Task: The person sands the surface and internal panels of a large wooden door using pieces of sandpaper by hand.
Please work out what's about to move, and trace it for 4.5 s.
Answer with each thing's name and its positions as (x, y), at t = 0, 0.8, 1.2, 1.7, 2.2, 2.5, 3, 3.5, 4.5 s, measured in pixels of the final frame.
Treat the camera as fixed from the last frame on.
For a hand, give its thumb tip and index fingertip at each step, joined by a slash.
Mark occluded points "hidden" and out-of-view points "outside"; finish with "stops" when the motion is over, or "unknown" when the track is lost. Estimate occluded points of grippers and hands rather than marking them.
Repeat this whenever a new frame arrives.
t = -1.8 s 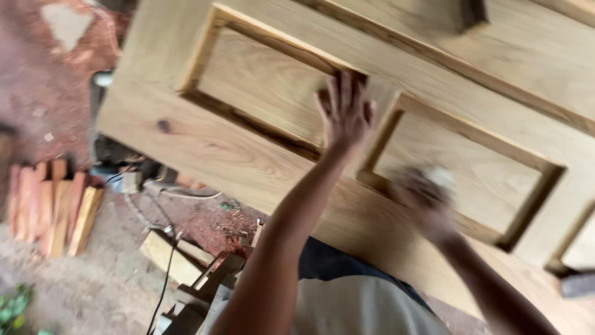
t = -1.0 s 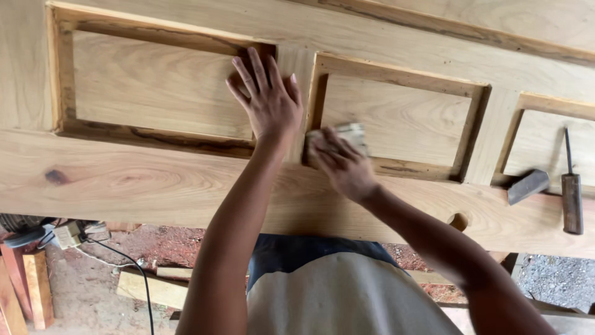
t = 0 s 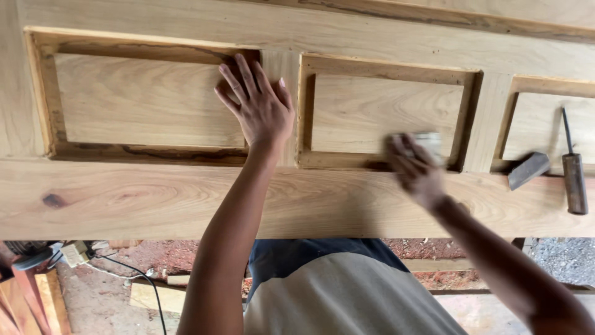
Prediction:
folded sandpaper with pale backing: (418, 150) (376, 139) (357, 131) (353, 119) (438, 133) (366, 129) (438, 148) (442, 155) (339, 140)
left hand: (282, 80)/(252, 59) (299, 83)/(252, 59) (300, 86)/(249, 60) (300, 83)/(254, 53) (296, 83)/(258, 60) (292, 85)/(256, 62) (290, 82)/(259, 62) stops
right hand: (400, 161)/(384, 150) (350, 160)/(341, 145) (335, 149)/(323, 142) (331, 147)/(320, 132) (408, 149)/(405, 137) (350, 156)/(330, 141) (415, 163)/(404, 153) (423, 164)/(412, 157) (317, 155)/(304, 152)

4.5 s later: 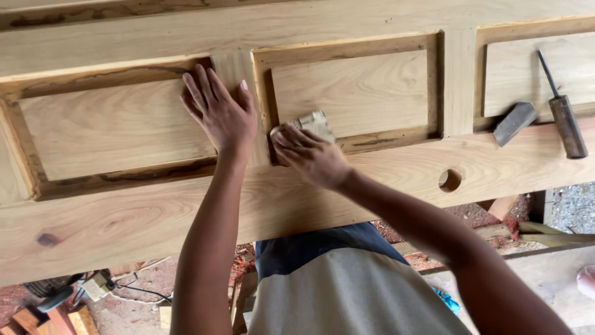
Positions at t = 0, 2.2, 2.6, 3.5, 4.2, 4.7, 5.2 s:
folded sandpaper with pale backing: (307, 131) (415, 78) (327, 104) (356, 91) (390, 77) (422, 80) (394, 78)
left hand: (243, 85)/(210, 71) (420, 103)/(442, 76) (332, 116)/(352, 91) (357, 112)/(387, 87) (393, 104)/(411, 85) (420, 99)/(440, 83) (393, 102)/(415, 87)

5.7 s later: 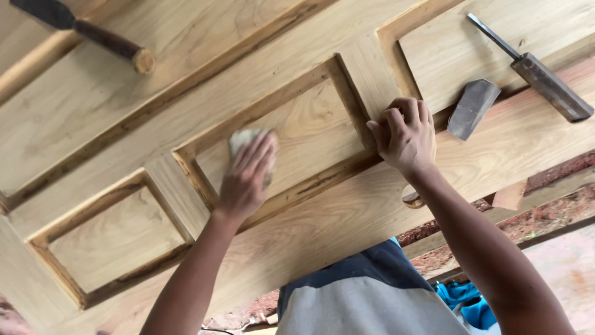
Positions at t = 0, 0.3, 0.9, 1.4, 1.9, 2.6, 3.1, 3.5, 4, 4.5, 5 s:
folded sandpaper with pale backing: (250, 151) (303, 103) (275, 126) (319, 96) (302, 108) (308, 102) (262, 129) (261, 138) (278, 118) (315, 106) (313, 132)
left hand: (276, 158)/(286, 135) (314, 127)/(326, 102) (297, 143)/(303, 119) (331, 110)/(341, 87) (315, 127)/(326, 103) (322, 115)/(329, 93) (288, 134)/(293, 113) (286, 146)/(290, 124) (302, 133)/(305, 111) (327, 123)/(338, 103) (318, 154)/(334, 131)

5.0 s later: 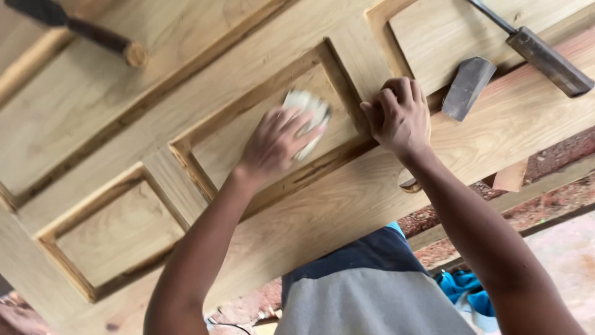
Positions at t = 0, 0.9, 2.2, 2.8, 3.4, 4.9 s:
folded sandpaper with pale backing: (305, 119) (258, 144) (266, 127) (278, 104) (292, 89) (285, 128)
left hand: (311, 141)/(326, 117) (277, 149)/(284, 130) (283, 131)/(294, 114) (296, 110)/(307, 95) (307, 98)/(313, 83) (304, 138)/(313, 124)
right hand: (364, 100)/(382, 101) (364, 100)/(383, 103) (363, 102)/(381, 103) (363, 101)/(382, 101) (363, 100)/(383, 102) (371, 93)/(387, 81)

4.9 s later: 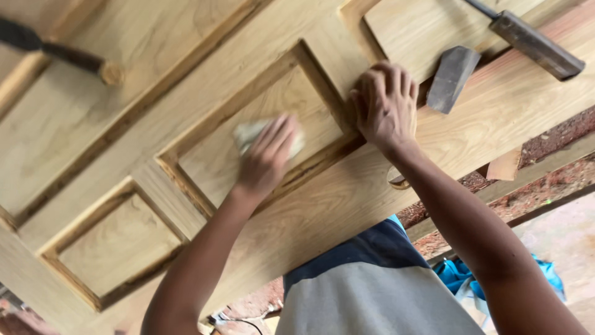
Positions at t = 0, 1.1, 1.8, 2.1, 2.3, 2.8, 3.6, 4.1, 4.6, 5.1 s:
folded sandpaper with pale backing: (268, 139) (264, 170) (269, 171) (291, 147) (293, 143) (308, 132) (301, 138) (258, 165) (267, 159) (299, 130)
left hand: (288, 147)/(296, 133) (282, 165)/(297, 152) (288, 170)/(304, 152) (306, 156)/(322, 138) (306, 154)/(319, 137) (322, 146)/(331, 126) (314, 149)/(328, 125) (278, 172)/(290, 147) (288, 162)/(302, 141) (313, 136)/(326, 113)
right hand: (351, 98)/(367, 84) (354, 90)/(367, 65) stops

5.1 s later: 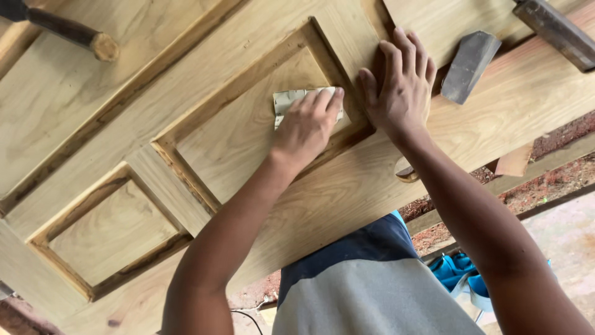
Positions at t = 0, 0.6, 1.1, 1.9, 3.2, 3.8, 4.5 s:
folded sandpaper with pale backing: (306, 107) (260, 135) (293, 92) (305, 97) (242, 178) (256, 220) (286, 132)
left hand: (320, 115)/(336, 90) (285, 134)/(296, 112) (308, 108)/(320, 79) (317, 110)/(333, 89) (261, 183)/(273, 164) (236, 214)/(235, 215) (133, 205)/(106, 212)
right hand: (363, 65)/(383, 40) (360, 64)/(382, 39) (359, 61)/(382, 37) (359, 63)/(381, 39) (364, 62)/(378, 43) (271, 201)/(269, 190) (291, 162)/(270, 153)

